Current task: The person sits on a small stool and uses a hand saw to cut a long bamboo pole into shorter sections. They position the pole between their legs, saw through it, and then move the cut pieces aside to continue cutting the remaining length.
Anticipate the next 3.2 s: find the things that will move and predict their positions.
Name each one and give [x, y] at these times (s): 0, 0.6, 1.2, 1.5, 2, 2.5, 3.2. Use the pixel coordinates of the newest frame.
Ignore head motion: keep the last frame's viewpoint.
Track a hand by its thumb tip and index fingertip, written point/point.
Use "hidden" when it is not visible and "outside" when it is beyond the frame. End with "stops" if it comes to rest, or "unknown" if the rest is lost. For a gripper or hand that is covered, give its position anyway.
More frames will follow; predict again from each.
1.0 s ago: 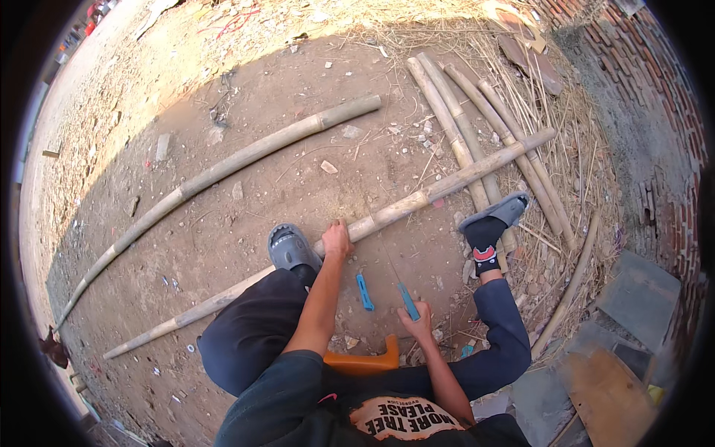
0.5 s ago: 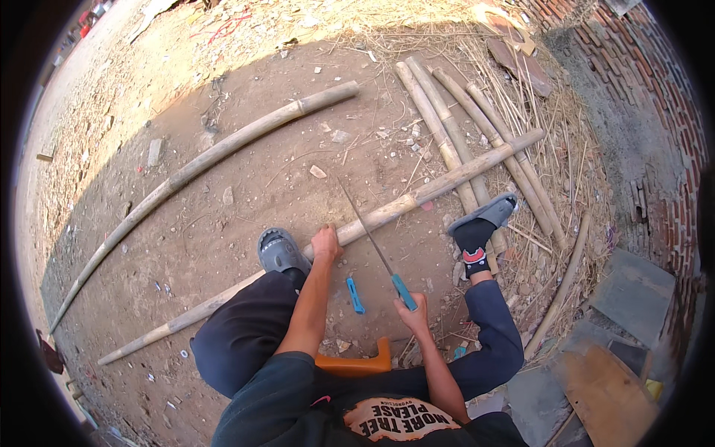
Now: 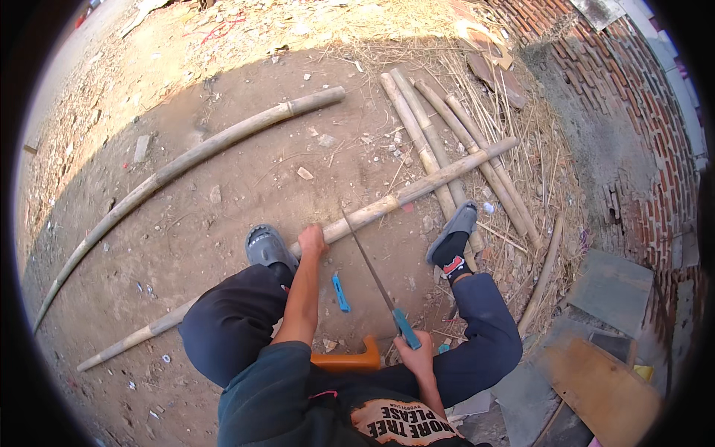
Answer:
hand saw with teal handle: [383, 292] [378, 281] [383, 293] [374, 296] [389, 287] [375, 267] [390, 291]
right hand: [398, 337]/[406, 344] [395, 330]/[403, 335] [398, 344]/[406, 349] [381, 347]/[385, 348] [404, 332]/[413, 340] [394, 309]/[403, 317] [404, 331]/[414, 338]

